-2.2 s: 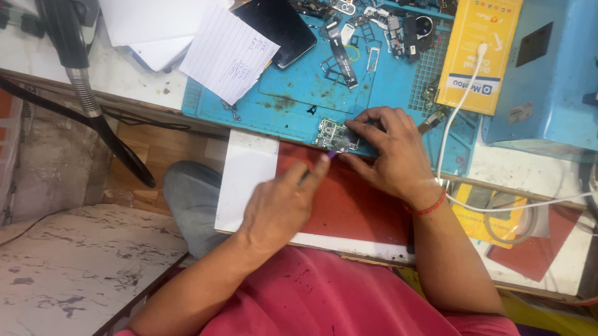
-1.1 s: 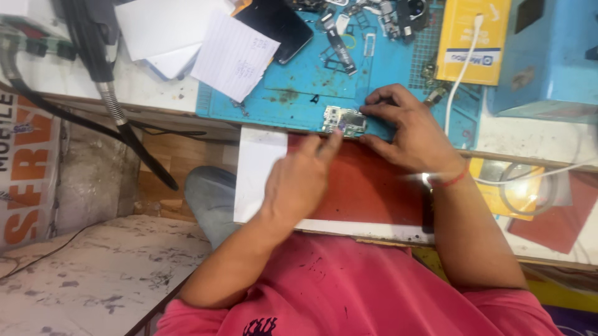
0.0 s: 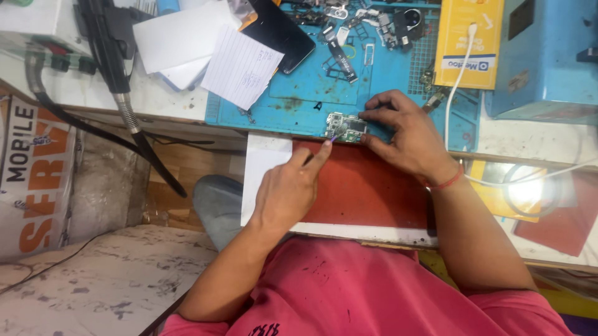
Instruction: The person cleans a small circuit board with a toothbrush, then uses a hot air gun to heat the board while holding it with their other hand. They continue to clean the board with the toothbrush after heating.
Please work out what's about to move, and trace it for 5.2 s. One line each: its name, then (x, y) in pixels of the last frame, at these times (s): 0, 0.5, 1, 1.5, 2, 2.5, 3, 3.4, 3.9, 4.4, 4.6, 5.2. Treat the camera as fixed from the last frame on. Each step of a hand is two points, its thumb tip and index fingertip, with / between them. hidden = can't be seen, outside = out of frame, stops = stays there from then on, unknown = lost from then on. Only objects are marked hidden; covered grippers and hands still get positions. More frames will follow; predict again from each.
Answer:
purple toothbrush: (327, 146) (330, 143) (330, 143) (321, 135) (323, 136) (325, 135) (326, 141) (316, 128) (341, 145) (344, 134) (335, 142) (325, 134)
left hand: (310, 168)/(328, 143) (310, 166)/(331, 139) (311, 168)/(330, 142) (308, 159)/(324, 134) (314, 162)/(330, 138) (310, 163)/(330, 134) (305, 166)/(327, 137) (301, 159)/(320, 131) (327, 170)/(338, 136) (330, 162)/(342, 134) (318, 162)/(335, 136) (313, 161)/(331, 136)
right hand: (367, 139)/(365, 117) (361, 145)/(361, 116) (359, 145)/(361, 117) (360, 144)/(362, 117) (359, 146)/(363, 118) (360, 142)/(362, 114) (357, 142)/(355, 113) (358, 140)/(358, 111) (366, 130)/(363, 114) (365, 137)/(362, 110) (364, 134)/(362, 109) (352, 140)/(357, 110)

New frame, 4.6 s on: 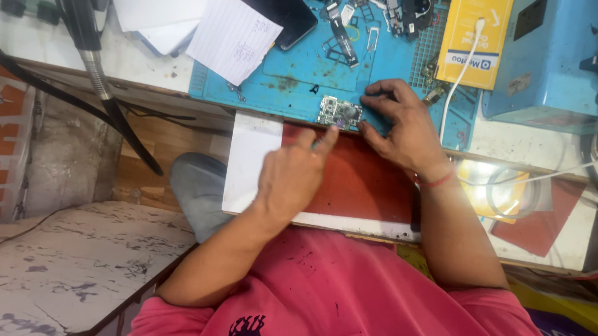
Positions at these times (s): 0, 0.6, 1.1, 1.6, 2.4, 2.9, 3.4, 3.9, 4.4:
purple toothbrush: (332, 132) (323, 122) (322, 124) (327, 129) (321, 126) (322, 119) (314, 113) (319, 121) (318, 142)
left hand: (312, 151)/(332, 126) (307, 149)/(329, 125) (303, 149)/(325, 122) (304, 154)/(329, 128) (297, 153)/(320, 128) (304, 144)/(325, 121) (297, 142)/(317, 118) (300, 152)/(321, 127) (295, 161)/(318, 130)
right hand: (362, 127)/(363, 100) (350, 132)/(359, 101) (352, 133)/(357, 104) (353, 132)/(359, 102) (355, 134)/(359, 103) stops

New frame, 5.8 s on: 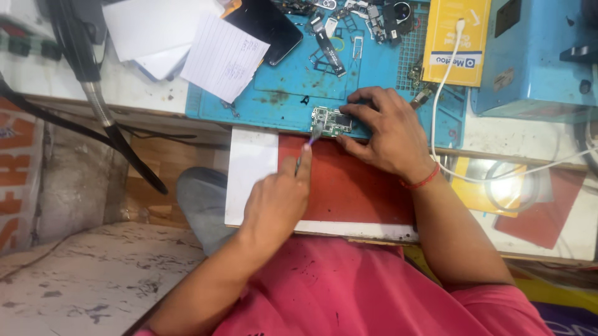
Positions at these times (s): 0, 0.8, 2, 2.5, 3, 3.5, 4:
small green circuit board: (332, 122) (326, 116) (347, 117) (349, 119) (349, 123) (352, 121) (352, 119)
purple toothbrush: (306, 148) (377, 135) (354, 142) (368, 139) (374, 142) (359, 142) (374, 122)
left hand: (292, 181)/(301, 144) (319, 140)/(307, 105) (340, 138)/(333, 100) (345, 136)/(335, 99) (346, 138)/(335, 102) (346, 141)/(334, 111) (347, 138)/(332, 111)
right hand: (344, 137)/(345, 109) (376, 169)/(376, 133) (359, 169)/(355, 140) (374, 168)/(366, 140) (386, 162)/(372, 133) (367, 167)/(359, 139) (380, 151)/(369, 123)

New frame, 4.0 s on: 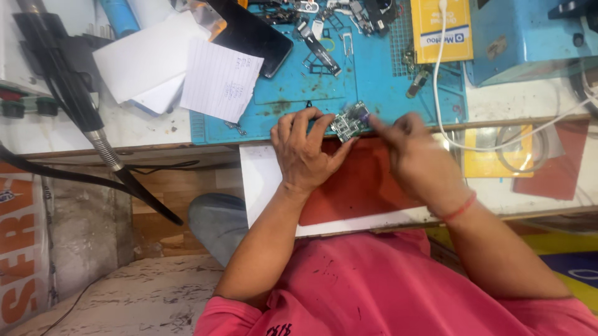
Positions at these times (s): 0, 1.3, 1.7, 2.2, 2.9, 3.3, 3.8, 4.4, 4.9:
purple toothbrush: (373, 120) (357, 139) (372, 120) (382, 118) (357, 132) (352, 127) (359, 134) (366, 123) (367, 124)
left hand: (349, 140)/(330, 117) (348, 140)/(326, 118) (353, 137)/(326, 117) (350, 140)/(325, 120) (350, 141)/(323, 116) (350, 139)/(318, 113) (351, 139)/(324, 119) (354, 139)/(322, 113) (353, 140)/(327, 118)
right hand: (385, 147)/(369, 122) (372, 154)/(356, 131) (388, 148)/(372, 122) (397, 146)/(384, 120) (376, 151)/(356, 125) (371, 149)/(351, 125) (375, 155)/(358, 129) (377, 152)/(367, 125) (391, 148)/(366, 122)

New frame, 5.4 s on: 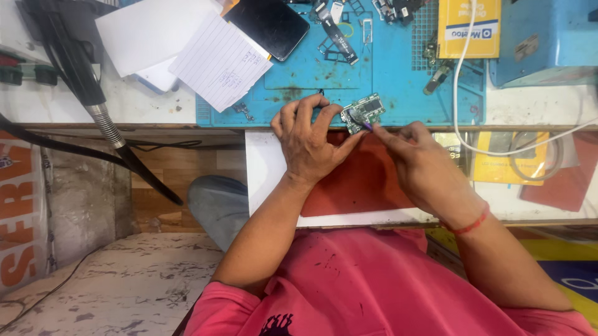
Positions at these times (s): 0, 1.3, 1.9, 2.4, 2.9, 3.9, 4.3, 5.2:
purple toothbrush: (374, 129) (387, 122) (380, 132) (379, 135) (392, 120) (372, 116) (359, 112) (366, 138)
right hand: (394, 149)/(375, 124) (400, 151)/(388, 124) (394, 154)/(381, 126) (393, 158)/(377, 133) (403, 152)/(392, 124) (380, 144)/(370, 114) (384, 144)/(364, 115) (389, 154)/(366, 129)

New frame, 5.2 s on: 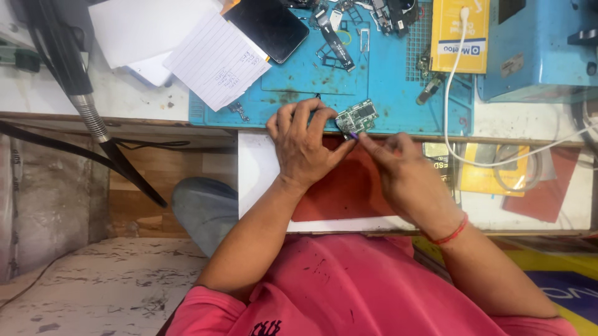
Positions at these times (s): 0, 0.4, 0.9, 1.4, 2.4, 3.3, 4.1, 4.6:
purple toothbrush: (360, 138) (377, 119) (382, 116) (371, 131) (385, 110) (367, 131) (386, 172) hidden
black hot air gun: (64, 54) (64, 54) (64, 54) (64, 54) (64, 54) (64, 54) (57, 47) (299, 171)
left hand: (356, 138)/(334, 113) (358, 137)/(332, 112) (361, 136)/(331, 112) (361, 134)/(334, 110) (362, 133)/(333, 111) (358, 136)/(337, 109) (84, 51)/(59, 51) (286, 171)/(256, 153)
right hand: (382, 154)/(360, 129) (384, 152)/(377, 123) (396, 143)/(381, 117) (390, 152)/(373, 128) (405, 139)/(388, 112) (385, 153)/(372, 129) (393, 173)/(390, 156) (347, 161)/(360, 126)

